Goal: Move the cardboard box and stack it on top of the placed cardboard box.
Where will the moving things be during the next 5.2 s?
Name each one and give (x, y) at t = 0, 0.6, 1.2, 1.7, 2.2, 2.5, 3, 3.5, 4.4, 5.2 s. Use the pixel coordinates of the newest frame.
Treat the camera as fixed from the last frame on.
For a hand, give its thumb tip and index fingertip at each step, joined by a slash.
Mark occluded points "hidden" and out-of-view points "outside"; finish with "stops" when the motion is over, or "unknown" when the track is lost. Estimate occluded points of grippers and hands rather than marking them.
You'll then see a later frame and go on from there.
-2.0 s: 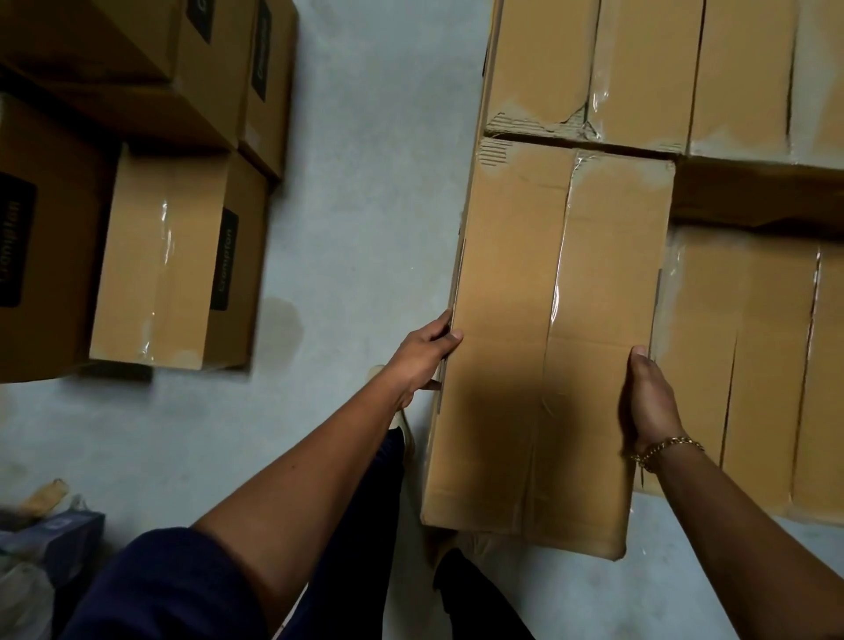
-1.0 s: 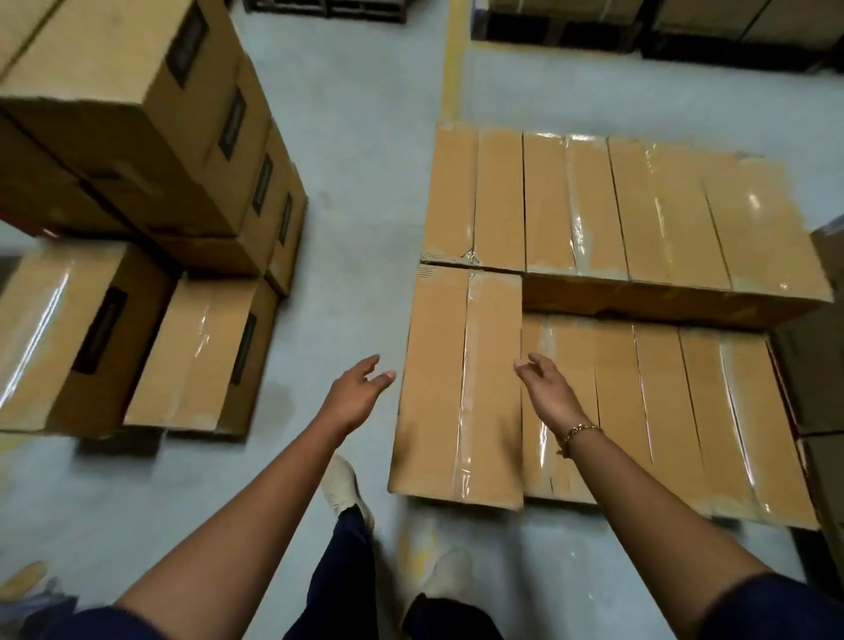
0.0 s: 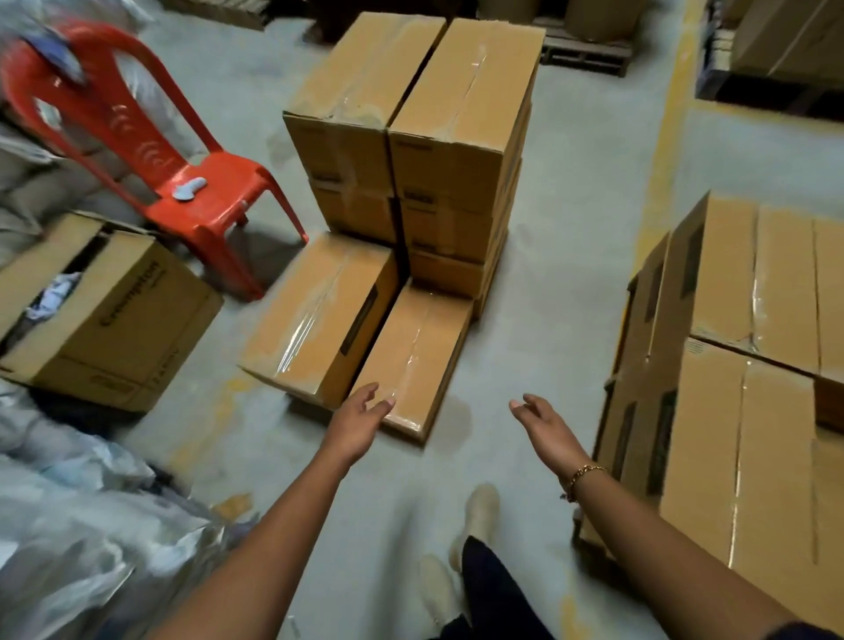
taped cardboard box: (415, 356) (415, 356) (414, 352) (411, 359) (419, 327) (466, 312) (722, 538) outside outside outside
left hand: (391, 396)/(378, 382) (375, 334)/(366, 331) (388, 349)/(372, 344) (380, 361)/(369, 356) (374, 319)/(370, 307) (412, 281)/(420, 268) (631, 443)/(641, 413) outside outside outside
right hand: (513, 400)/(523, 394) (446, 344)/(456, 351) (434, 358)/(445, 369) (435, 366)/(444, 373) (456, 343)/(470, 357) (506, 357)/(521, 359) outside outside outside outside

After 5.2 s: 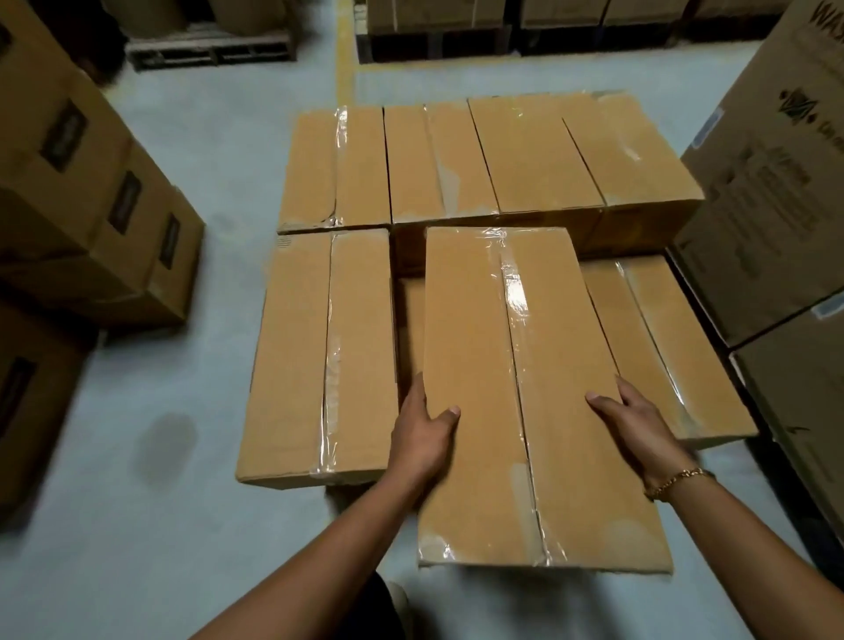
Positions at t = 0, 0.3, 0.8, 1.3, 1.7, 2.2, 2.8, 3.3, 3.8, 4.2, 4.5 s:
taped cardboard box: (521, 383) (499, 382) (487, 409) (490, 410) (483, 413) (474, 416) (470, 434) (468, 411) (466, 396) stops
left hand: (457, 406)/(429, 369) (451, 399)/(423, 370) (459, 430)/(419, 392) (448, 442)/(424, 403) (430, 437)/(396, 400) (425, 454)/(397, 410) (438, 537)/(398, 443) (435, 505)/(398, 443) (434, 487)/(398, 409) (431, 481)/(400, 408) (430, 475)/(400, 403)
right hand: (585, 387)/(606, 371) (553, 376)/(568, 357) (540, 402)/(540, 390) (543, 401)/(548, 378) (538, 400)/(543, 378) (526, 426)/(539, 395) (525, 527)/(560, 431) (518, 496)/(550, 409) (513, 475)/(548, 394) stops

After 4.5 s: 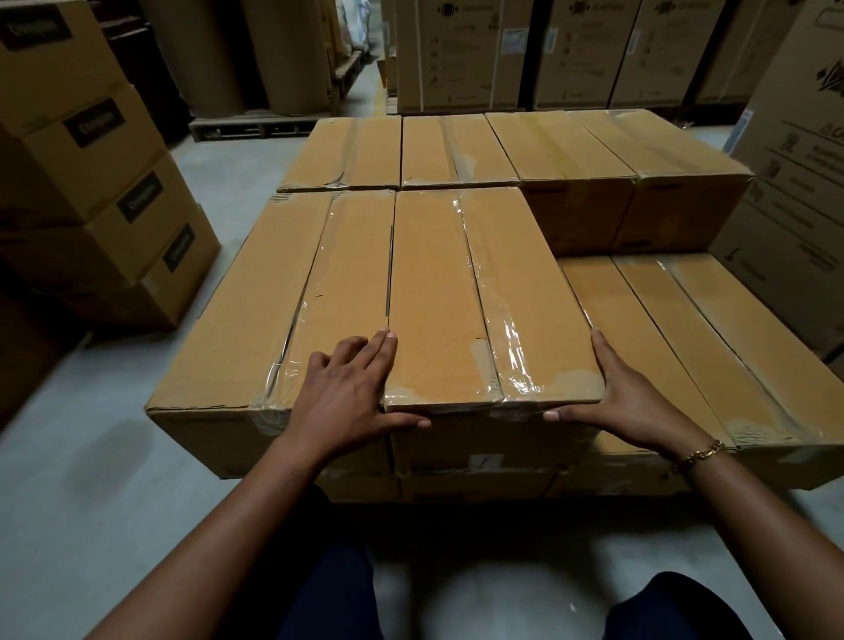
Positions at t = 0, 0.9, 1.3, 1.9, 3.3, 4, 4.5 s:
taped cardboard box: (481, 290) (478, 287) (477, 285) (478, 281) (463, 262) stops
left hand: (426, 419)/(390, 327) (433, 416)/(393, 325) (434, 417)/(392, 328) (436, 417)/(393, 329) outside unknown
right hand: (551, 417)/(591, 323) (549, 408)/(588, 317) (546, 408)/(587, 318) (550, 409)/(587, 320) outside outside outside

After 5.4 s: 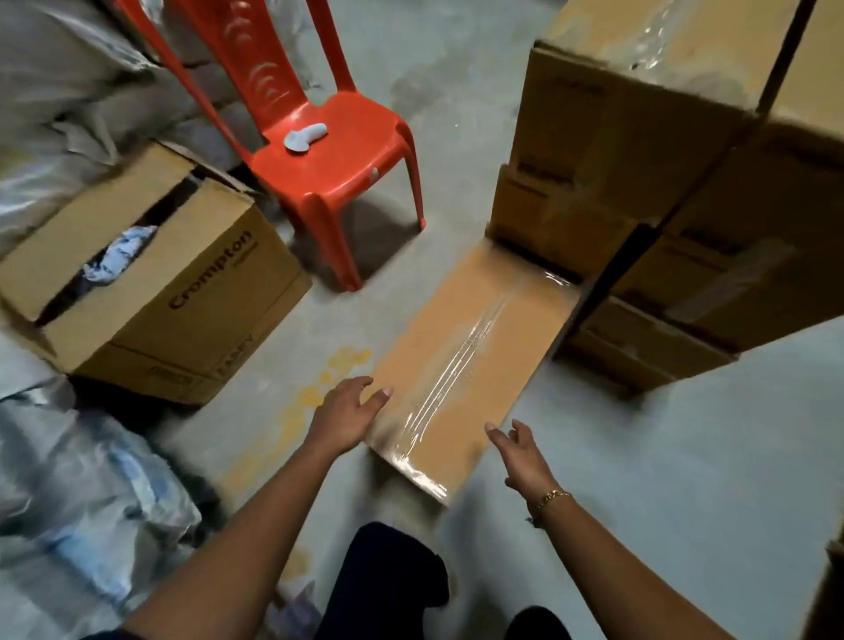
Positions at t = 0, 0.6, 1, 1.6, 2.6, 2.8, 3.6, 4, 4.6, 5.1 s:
cardboard box with torn top surface: (464, 363) (454, 381) (520, 443) outside hidden hidden hidden hidden hidden outside
left hand: (390, 391)/(374, 384) (387, 387)/(380, 379) (406, 466)/(394, 440) outside unknown
right hand: (487, 422)/(513, 419) (460, 435)/(482, 434) (549, 578)/(570, 552) unknown

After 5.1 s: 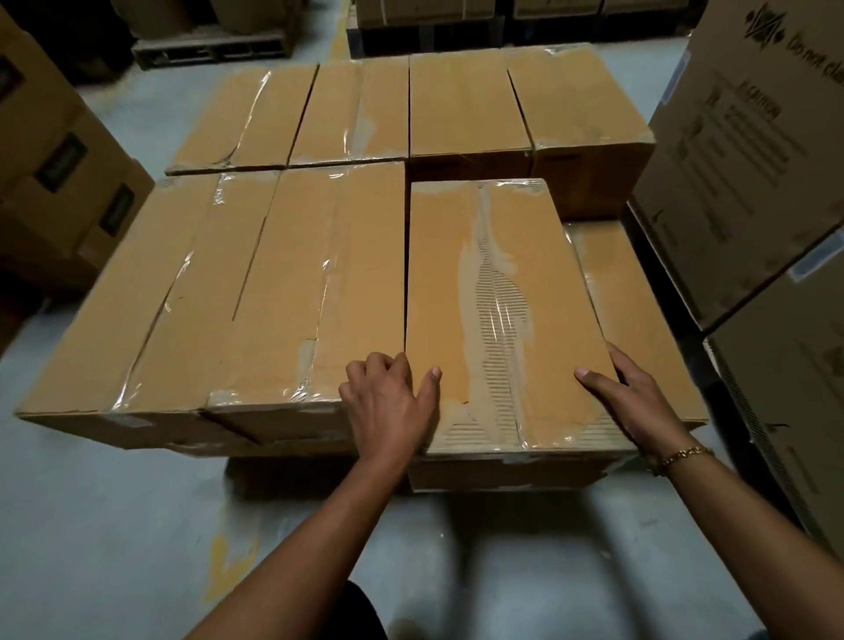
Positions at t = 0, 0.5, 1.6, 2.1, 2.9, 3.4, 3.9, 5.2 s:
cardboard box with torn top surface: (498, 310) (500, 295) (490, 255) (487, 249) (484, 243) (486, 243) (484, 242) (486, 265)
left hand: (434, 367)/(406, 372) (438, 396)/(405, 360) (447, 426)/(403, 372) (442, 414)/(401, 361) (439, 404)/(403, 348) (437, 403)/(404, 348) (437, 402)/(405, 346) (428, 373)/(397, 320)
right hand: (578, 369)/(597, 337) (563, 378)/(586, 345) (553, 359)/(591, 334) (551, 380)/(592, 337) (543, 397)/(591, 335) (544, 398)/(591, 332) (542, 398)/(591, 333) (531, 358)/(573, 306)

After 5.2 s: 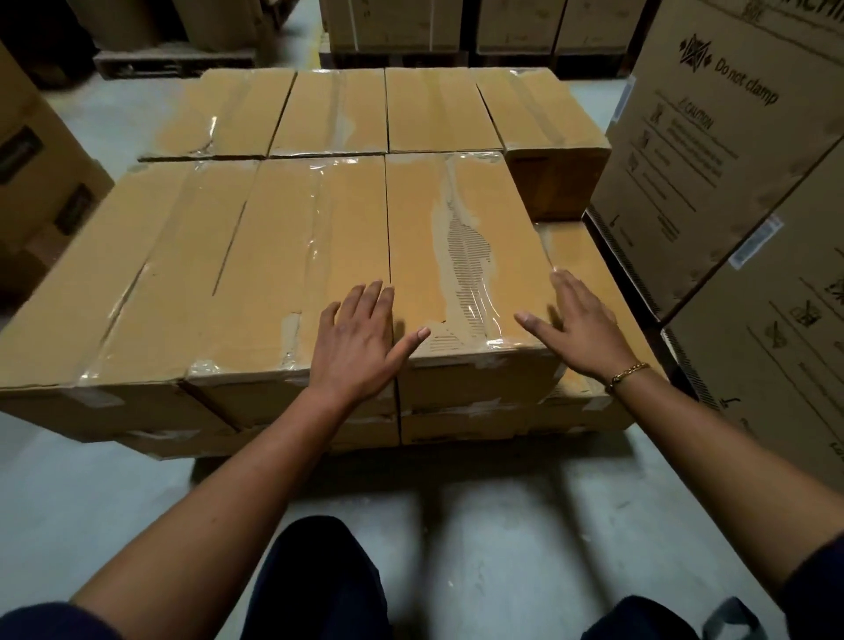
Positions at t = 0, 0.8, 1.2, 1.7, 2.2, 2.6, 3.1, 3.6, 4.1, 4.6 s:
right hand: (518, 313)/(552, 271) outside unknown

